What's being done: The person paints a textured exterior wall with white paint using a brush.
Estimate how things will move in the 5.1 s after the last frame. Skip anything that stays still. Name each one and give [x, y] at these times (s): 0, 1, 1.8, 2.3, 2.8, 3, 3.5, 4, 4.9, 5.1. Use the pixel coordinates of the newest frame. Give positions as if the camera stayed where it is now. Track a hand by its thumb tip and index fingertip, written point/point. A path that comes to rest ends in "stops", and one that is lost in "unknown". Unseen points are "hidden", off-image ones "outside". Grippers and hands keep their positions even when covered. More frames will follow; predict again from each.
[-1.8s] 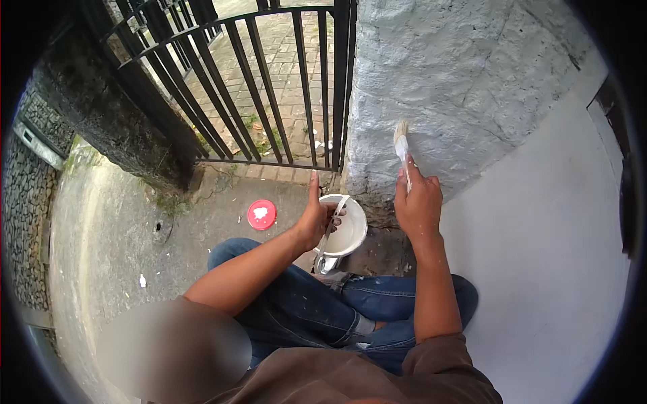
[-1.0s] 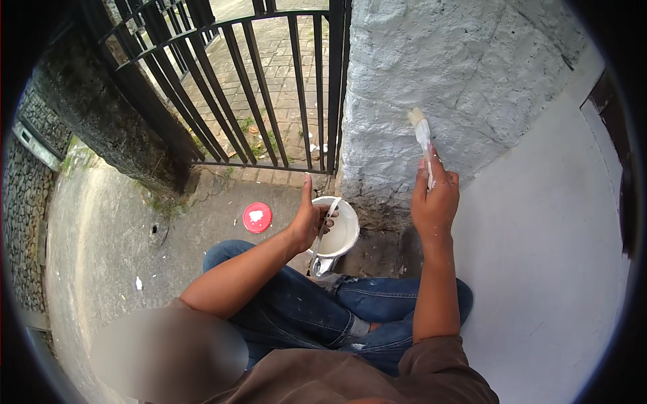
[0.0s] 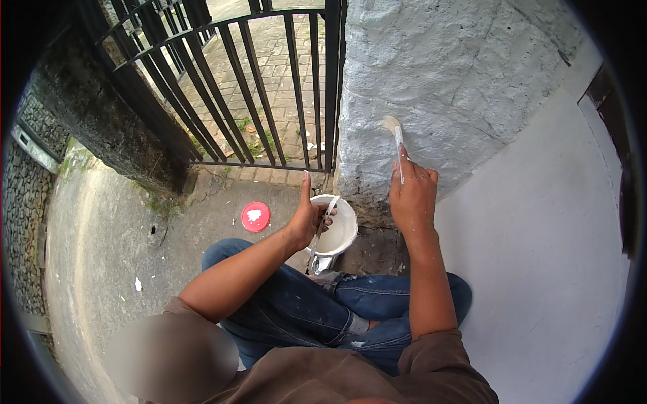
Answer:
white paintbrush: [399, 141] [357, 227] [352, 242] [349, 240] [356, 237] [358, 235] [416, 201] [545, 139] hidden hidden
white paint bucket: [332, 226] [337, 236] [343, 233] [334, 236] [345, 241] [346, 243] [363, 232] [408, 197] [382, 202] [364, 205]
left hand: [303, 175]/[340, 209] [299, 177]/[342, 211] [305, 188]/[350, 216] [305, 188]/[350, 213] [316, 193]/[364, 219] [302, 186]/[355, 216] [323, 136]/[392, 181] [354, 107]/[428, 139] [373, 109]/[408, 155] [365, 115]/[391, 163]
right hand: [397, 167]/[402, 147] [356, 232]/[354, 226] [353, 247]/[359, 245] [348, 243]/[354, 237] [353, 245]/[359, 242] [354, 241]/[361, 239] [455, 208]/[446, 206] [578, 180]/[567, 171] unknown

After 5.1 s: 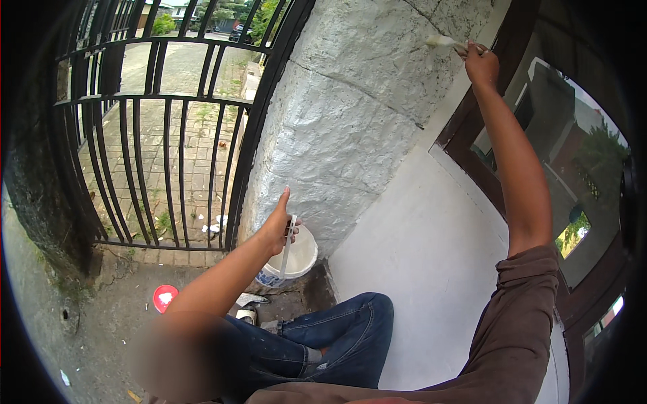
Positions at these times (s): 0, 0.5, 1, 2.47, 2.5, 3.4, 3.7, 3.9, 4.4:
white paintbrush: [452, 43] [430, 58] [436, 55] [445, 56] [445, 56] [435, 51] [430, 67] [425, 68] [451, 44]
white paint bucket: [289, 255] [233, 256] [231, 249] [225, 245] [225, 246] [226, 248] stops
left hand: [286, 188]/[301, 222] [239, 194]/[255, 223] [216, 186]/[235, 215] [212, 185]/[228, 212] [211, 184]/[228, 212] [209, 184]/[226, 214] [210, 185]/[229, 214] [207, 186]/[226, 214] [206, 190]/[225, 217]
right hand: [468, 40]/[462, 45] [445, 55]/[443, 60] [455, 52]/[451, 56] [468, 55]/[462, 56] [467, 55]/[461, 56] [452, 57]/[447, 56] [445, 75]/[443, 74] [440, 78]/[440, 75] [460, 51]/[462, 47]

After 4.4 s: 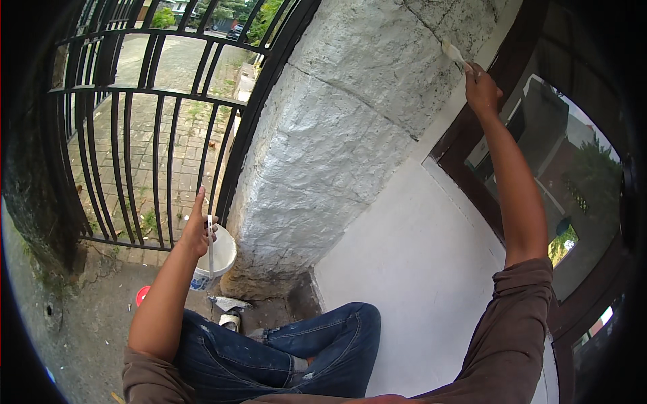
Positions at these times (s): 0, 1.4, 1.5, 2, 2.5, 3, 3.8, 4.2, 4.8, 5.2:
white paintbrush: [459, 59] [451, 52] [458, 45] [453, 49] [455, 57] [412, 89] hidden hidden [275, 281] [269, 282]
white paint bucket: [213, 255] [216, 251] [217, 252] [217, 253] [218, 256] [220, 254] [258, 280] [272, 302] [260, 279] [254, 282]
left hand: [199, 190]/[217, 220] [205, 190]/[218, 219] [206, 189]/[221, 219] [207, 190]/[219, 219] [209, 191]/[220, 222] [223, 197]/[225, 223] [270, 240]/[276, 274] [273, 264]/[284, 295] [264, 238]/[272, 262] [253, 230]/[265, 258]
right hand: [467, 67]/[469, 62] [467, 74]/[458, 60] [472, 58]/[466, 47] [467, 53]/[464, 53] [470, 64]/[465, 61] [427, 112]/[423, 102] [266, 296]/[263, 289] [258, 323]/[259, 321] [266, 284]/[263, 286] [291, 270]/[286, 277]

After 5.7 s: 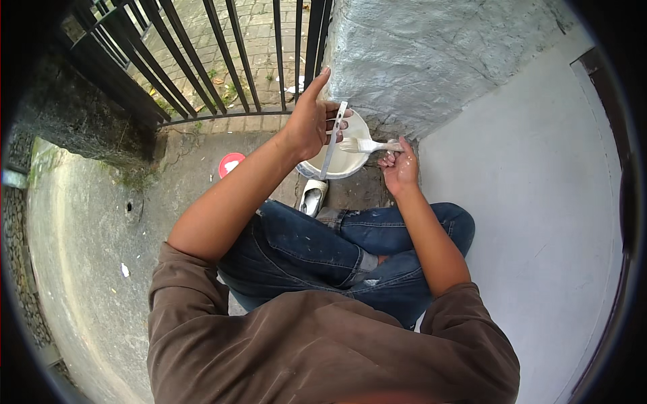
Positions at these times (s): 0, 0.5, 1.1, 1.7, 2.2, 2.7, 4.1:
white paintbrush: [371, 146] [374, 141] [428, 80] hidden hidden hidden hidden
white paint bucket: [335, 144] [332, 142] [323, 132] [315, 137] stops
left hand: [324, 72]/[349, 111] [325, 72]/[350, 111] [291, 56]/[337, 91] [285, 57]/[332, 94] stops
right hand: [402, 138]/[394, 145] [405, 134]/[396, 142] [471, 90]/[459, 91] unknown

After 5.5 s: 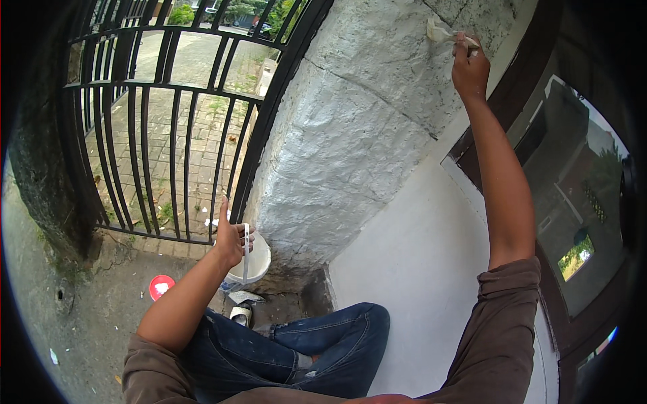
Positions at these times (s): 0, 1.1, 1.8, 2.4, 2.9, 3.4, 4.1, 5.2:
white paintbrush: [450, 36] [448, 46] [441, 56] [454, 69] [454, 65] [448, 63] [433, 73] [434, 62]
right hand: [458, 35]/[457, 37] [469, 39]/[460, 50] [455, 50]/[448, 66] [470, 63]/[461, 71] [472, 57]/[464, 68] [472, 53]/[463, 60] [438, 97]/[439, 80] [435, 69]/[437, 61]

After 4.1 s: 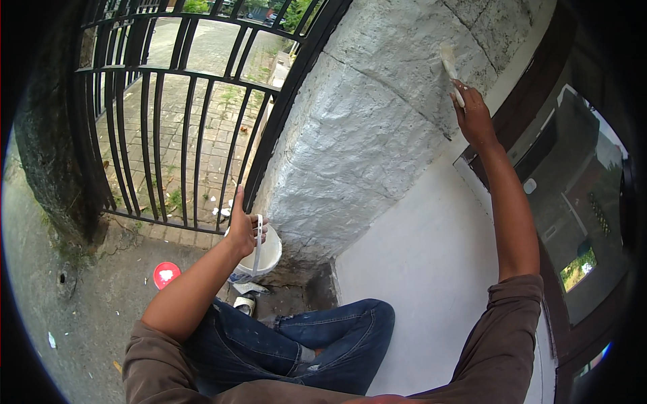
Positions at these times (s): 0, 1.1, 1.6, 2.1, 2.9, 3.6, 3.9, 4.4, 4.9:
white paintbrush: [452, 74] [454, 63] [476, 61] [471, 70] [484, 68] [480, 65] [479, 72] [460, 92] [457, 89]
right hand: [456, 98]/[457, 81] [455, 70]/[456, 62] [488, 65]/[480, 62] [492, 74]/[478, 73] [507, 77]/[498, 75] [503, 75]/[495, 72] [502, 75]/[492, 74] [483, 97]/[472, 95] [464, 98]/[461, 91]

